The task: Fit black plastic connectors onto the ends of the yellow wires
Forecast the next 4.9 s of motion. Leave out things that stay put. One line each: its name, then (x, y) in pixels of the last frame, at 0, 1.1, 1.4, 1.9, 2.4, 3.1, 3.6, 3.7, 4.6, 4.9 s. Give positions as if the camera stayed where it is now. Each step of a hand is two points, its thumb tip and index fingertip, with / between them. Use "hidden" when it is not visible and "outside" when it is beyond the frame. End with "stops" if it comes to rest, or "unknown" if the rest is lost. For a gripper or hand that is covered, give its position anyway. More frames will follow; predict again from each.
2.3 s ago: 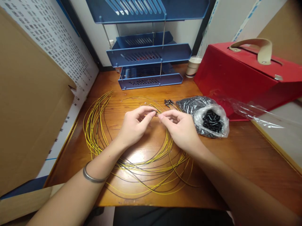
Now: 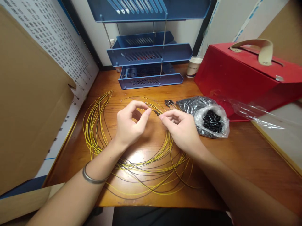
left hand: (151, 110)/(148, 111) (151, 113)/(152, 117) (152, 113)/(152, 116) (153, 112)/(154, 114) (151, 110)/(151, 112) (154, 114)/(155, 114) (154, 114)/(156, 114) (154, 114)/(155, 114) (155, 113)/(157, 114) (156, 112)/(157, 112)

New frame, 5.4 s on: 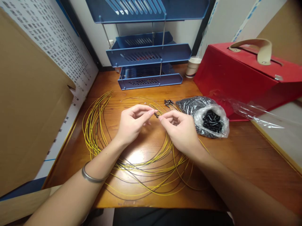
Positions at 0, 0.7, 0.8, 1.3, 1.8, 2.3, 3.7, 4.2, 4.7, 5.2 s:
small black plastic connector: (157, 116) (156, 114) (157, 114) (157, 115) (158, 116) (158, 116) (158, 116) (156, 117) (155, 118) (153, 124)
single yellow wire: (174, 158) (173, 158) (174, 158) (172, 158) (171, 158) (174, 157) (175, 157) (151, 109) (150, 108) (151, 117)
left hand: (157, 112)/(154, 112) (154, 108)/(150, 111) (151, 105)/(149, 109) (155, 111)/(154, 111) (159, 114)/(157, 114) (159, 114)/(156, 115) (159, 115)/(158, 115) (157, 113)/(155, 112) (156, 112)/(156, 117) (152, 111)/(153, 118)
right hand: (160, 118)/(160, 122) (159, 117)/(160, 123) (160, 116)/(161, 122) (158, 118)/(158, 123) (158, 119)/(157, 124) (158, 119)/(157, 124) (158, 119)/(158, 125) (158, 120)/(157, 125) (155, 120)/(156, 121) (153, 127)/(152, 128)

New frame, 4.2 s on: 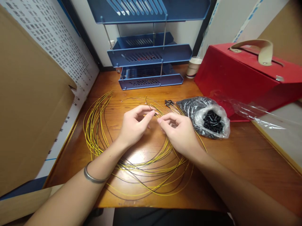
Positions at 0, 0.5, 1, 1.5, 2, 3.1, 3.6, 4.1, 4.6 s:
small black plastic connector: (157, 117) (156, 118) (154, 124) (151, 127) (150, 129) (153, 129) (154, 127) (156, 123) (157, 120)
single yellow wire: (152, 109) (151, 109) (151, 117) (148, 119) (146, 121) (148, 121) (150, 121) (152, 112) (155, 109)
left hand: (158, 113)/(156, 112) (157, 112)/(157, 117) (153, 111)/(154, 118) (149, 108)/(147, 118) (144, 105)/(142, 118) (146, 105)/(144, 120) (152, 110)/(150, 124) (143, 102)/(142, 114) (155, 110)/(148, 115)
right hand: (158, 121)/(158, 125) (156, 120)/(157, 121) (154, 127)/(153, 128) (154, 131)/(150, 132) (152, 135)/(150, 137) (154, 134)/(153, 138) (155, 132)/(155, 135) (156, 127)/(158, 133) (158, 124)/(158, 130)

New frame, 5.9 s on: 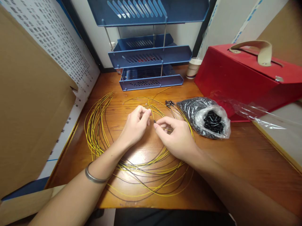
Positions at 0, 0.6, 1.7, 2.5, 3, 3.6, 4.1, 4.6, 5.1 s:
single yellow wire: (152, 111) (151, 108) (145, 108) (139, 108) (138, 110) (132, 107) (131, 109) (134, 110) (131, 110)
left hand: (151, 109)/(148, 118) (157, 111)/(153, 125) (157, 109)/(151, 122) (153, 106)/(147, 123) (160, 109)/(153, 123) (151, 102)/(147, 117) (146, 100)/(141, 114) (149, 103)/(144, 118) (150, 103)/(144, 117)
right hand: (155, 126)/(154, 130) (156, 126)/(153, 130) (156, 119)/(154, 122) (157, 120)/(156, 123) (156, 119)/(155, 122) (156, 121)/(156, 122) (157, 120)/(155, 119) stops

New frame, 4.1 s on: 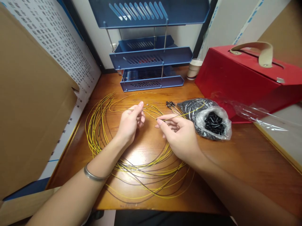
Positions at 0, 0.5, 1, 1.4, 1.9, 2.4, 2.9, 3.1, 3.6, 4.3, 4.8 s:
single yellow wire: (132, 110) (135, 111) (132, 111) (132, 111) (128, 113) (125, 117) (126, 113) (125, 119) (124, 119) (123, 105) (123, 109)
left hand: (147, 101)/(142, 114) (150, 104)/(145, 118) (151, 104)/(145, 118) (150, 102)/(145, 118) (160, 112)/(153, 126) (154, 106)/(153, 129) (148, 102)/(152, 129) (158, 109)/(156, 130) (158, 113)/(157, 136) (148, 108)/(153, 115) (150, 107)/(151, 125)

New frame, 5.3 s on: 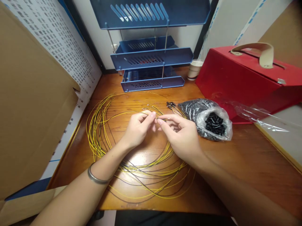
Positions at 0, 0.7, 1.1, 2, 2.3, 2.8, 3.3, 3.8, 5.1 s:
small black plastic connector: (159, 119) (161, 118) (161, 118) (164, 117) (164, 117) (164, 118) (164, 118) (164, 118) (166, 117)
single yellow wire: (123, 113) (124, 114) (123, 115) (124, 117) (125, 117) (125, 117) (126, 116) (125, 119) (114, 133)
left hand: (160, 112)/(155, 128) (160, 116)/(157, 127) (159, 114)/(156, 126) (159, 116)/(158, 126) (161, 115)/(157, 126) (162, 116)/(158, 125) (161, 116)/(155, 126) (162, 117)/(159, 127) (161, 124)/(163, 118)

